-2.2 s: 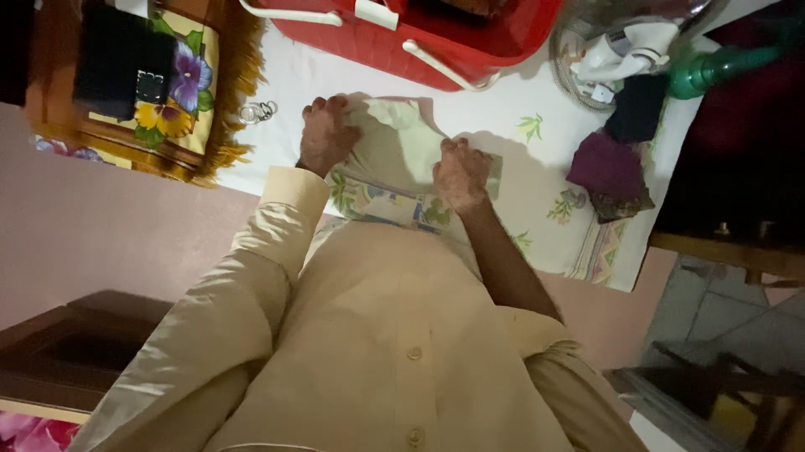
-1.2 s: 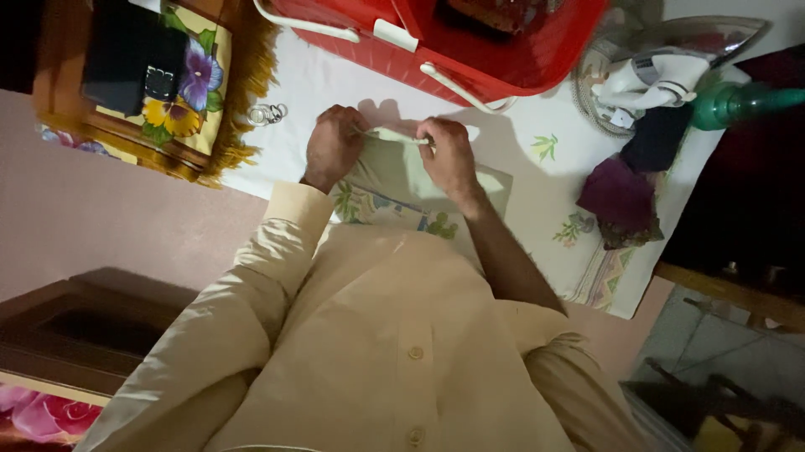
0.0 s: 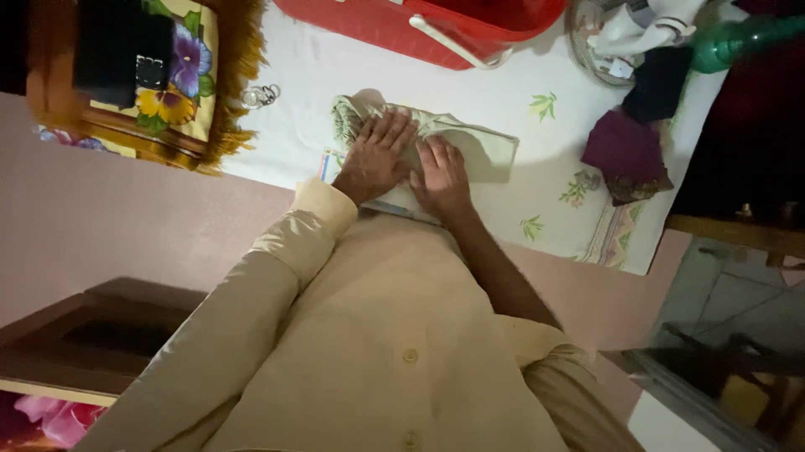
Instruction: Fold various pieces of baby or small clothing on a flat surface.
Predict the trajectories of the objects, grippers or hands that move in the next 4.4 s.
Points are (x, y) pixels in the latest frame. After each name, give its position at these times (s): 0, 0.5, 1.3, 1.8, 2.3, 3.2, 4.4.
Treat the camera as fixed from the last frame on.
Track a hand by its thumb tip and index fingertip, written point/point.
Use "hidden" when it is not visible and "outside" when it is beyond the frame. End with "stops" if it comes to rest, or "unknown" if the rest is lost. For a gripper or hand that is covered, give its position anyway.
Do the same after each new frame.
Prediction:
light green baby pants: (419, 141) (418, 144) (421, 148) (407, 149) (407, 149) (395, 139) (378, 133)
left hand: (410, 168)/(412, 121) (401, 152)/(407, 132) (405, 176)/(414, 126) (421, 182)/(450, 150) (443, 200)/(473, 163) (434, 202)/(444, 160) (417, 168)/(416, 158)
right hand: (411, 176)/(420, 140) (417, 167)/(433, 134) (429, 179)/(464, 147) (478, 179)/(489, 149) (485, 173)/(506, 142) (450, 160)/(457, 147) (439, 166)/(437, 141)

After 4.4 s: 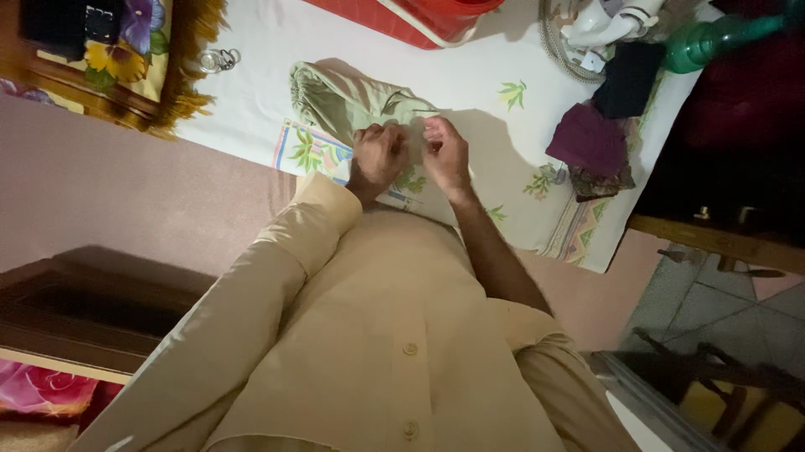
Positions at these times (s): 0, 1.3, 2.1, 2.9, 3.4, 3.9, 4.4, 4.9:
left hand: (403, 145)/(403, 134) (399, 150)/(385, 99) (390, 152)/(379, 112) (375, 167)/(377, 146) (371, 139)/(359, 116) (370, 131)/(361, 111) (373, 129)/(364, 115) (372, 138)/(369, 137)
right hand: (427, 145)/(426, 119) (434, 144)/(452, 112) (413, 131)/(422, 138) (362, 127)/(376, 114) (393, 132)/(389, 110) (408, 124)/(393, 91) (397, 131)/(384, 94) (384, 123)/(409, 82)

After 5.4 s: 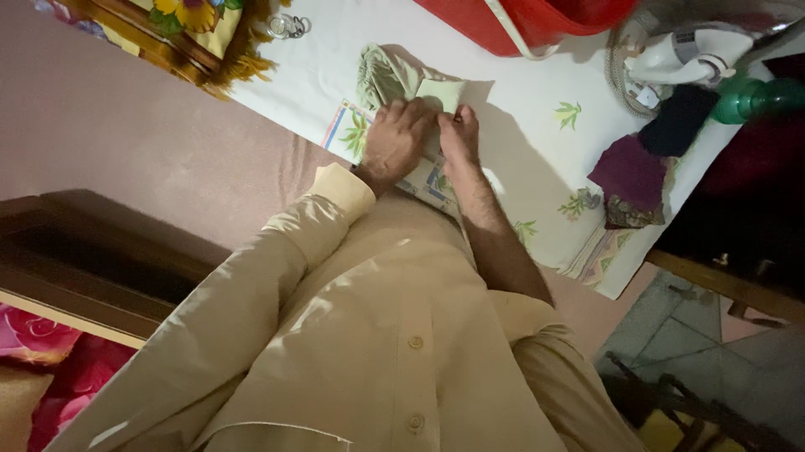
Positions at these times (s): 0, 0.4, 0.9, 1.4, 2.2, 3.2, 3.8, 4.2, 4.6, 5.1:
light green baby pants: (407, 85) (432, 97) (428, 93) (431, 95) (420, 93) (414, 86) (428, 91) (433, 100) (430, 101) (428, 106)
left hand: (421, 133)/(433, 108) (448, 148)/(451, 107) (439, 131)/(423, 88) (414, 116)/(408, 96) (410, 107)/(381, 57) (419, 105)/(395, 74) (426, 118)/(408, 48) (408, 98)/(390, 54) (425, 98)/(418, 76) (410, 84)/(421, 77)
right hand: (439, 114)/(444, 109) (463, 120)/(473, 112) (447, 108)/(443, 94) (431, 141)/(435, 114) (421, 151)/(427, 132) (398, 156)/(425, 97) (409, 121)/(440, 84) (443, 115)/(460, 99) (441, 117)/(443, 99) (436, 111)/(454, 85)

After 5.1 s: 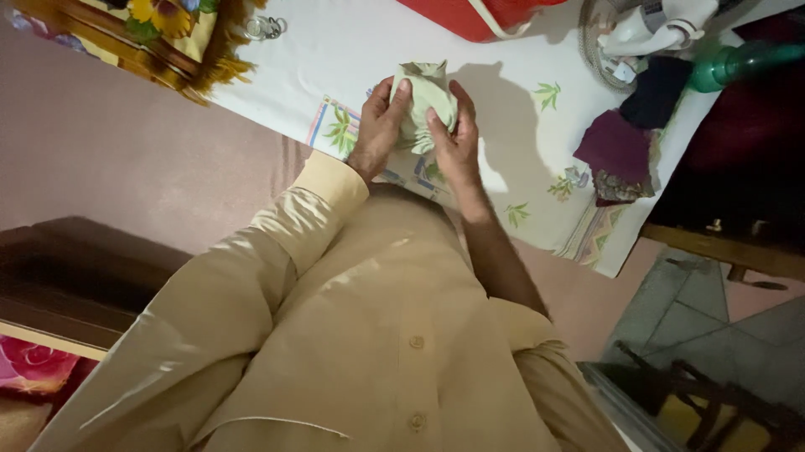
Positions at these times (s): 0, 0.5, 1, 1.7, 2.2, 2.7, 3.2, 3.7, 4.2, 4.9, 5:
light green baby pants: (424, 105) (457, 97) (480, 72) (482, 65) (448, 55) (393, 30) (345, 23) (344, 14) (350, 22) stops
left hand: (405, 85)/(416, 77) (425, 75)/(442, 78) (465, 56)/(455, 55) (450, 53)/(449, 60) (421, 42)/(413, 47) (392, 68)/(381, 63) (346, 60)/(320, 61) (379, 108)/(368, 57) (388, 128)/(374, 60) (397, 110)/(392, 46) (400, 111)/(398, 45)
right hand: (432, 109)/(448, 83) (458, 94)/(468, 80) (458, 110)/(460, 92) (476, 61)/(474, 55) (426, 85)/(429, 63) (395, 60)/(400, 50) (363, 66)/(370, 55) (355, 92)/(370, 38) (350, 96)/(369, 41) (376, 89)/(403, 36) (386, 88)/(415, 37)

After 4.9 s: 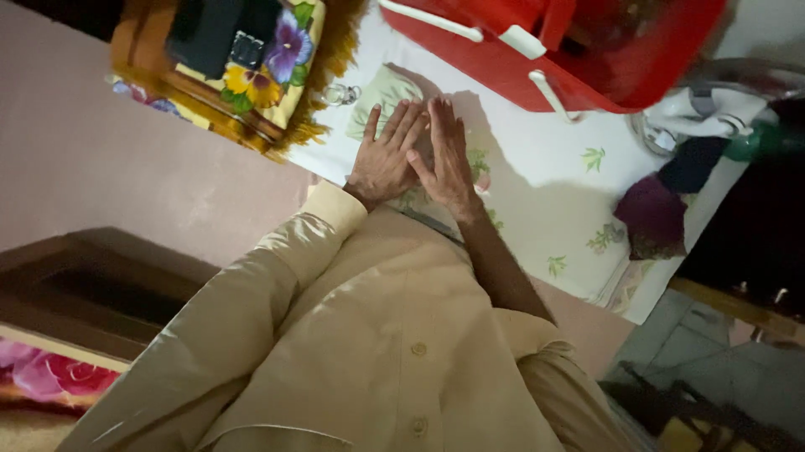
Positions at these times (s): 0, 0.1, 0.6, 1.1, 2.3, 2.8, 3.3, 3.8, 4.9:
dark navy baby pants: (691, 164) (691, 164) (691, 164) (691, 164) (731, 151) (720, 180) (600, 163) (582, 126) (574, 167)
left hand: (427, 170)/(424, 113) (430, 171)/(431, 112) (478, 185)/(497, 130) (509, 192)/(541, 155) (624, 205)/(642, 160) (686, 199)/(705, 127) (583, 151)/(590, 122) (536, 129)/(515, 92) (529, 114)/(548, 110)
right hand: (408, 152)/(436, 104) (418, 152)/(447, 105) (473, 170)/(506, 133) (510, 185)/(544, 154) (694, 169)/(711, 159) (728, 179)/(722, 158) (615, 168)/(613, 140) (581, 156)/(589, 135) (639, 155)/(639, 138)

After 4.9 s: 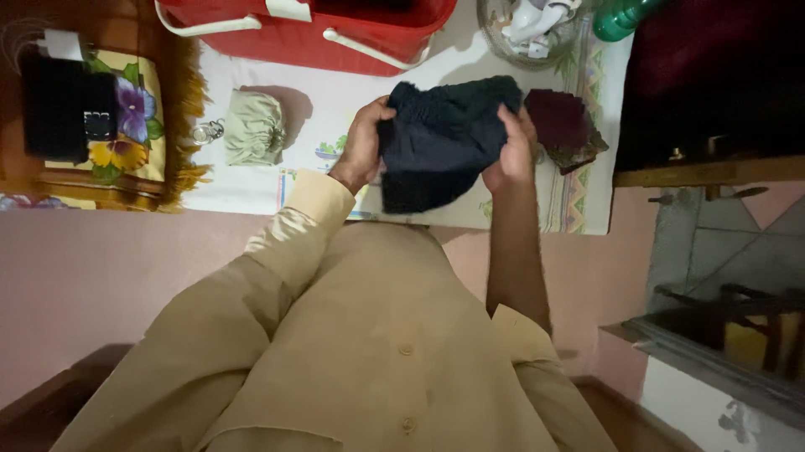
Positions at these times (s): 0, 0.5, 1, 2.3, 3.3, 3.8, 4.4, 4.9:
dark navy baby pants: (443, 141) (448, 143) (460, 121) (400, 122) (391, 125) (388, 127) stops
left hand: (389, 109)/(409, 98) (441, 123)/(434, 118) (420, 110)/(420, 97) (347, 137)/(329, 100) (409, 182)/(421, 144) (414, 195)/(419, 142) (414, 208)/(417, 196) (416, 192)/(425, 182)
right hand: (504, 105)/(499, 89) (462, 132)/(456, 105) (519, 108)/(523, 92) (429, 189)/(431, 175) (478, 173)/(481, 161) (481, 176)/(497, 167) (487, 185)/(485, 172) (484, 186)/(486, 171)

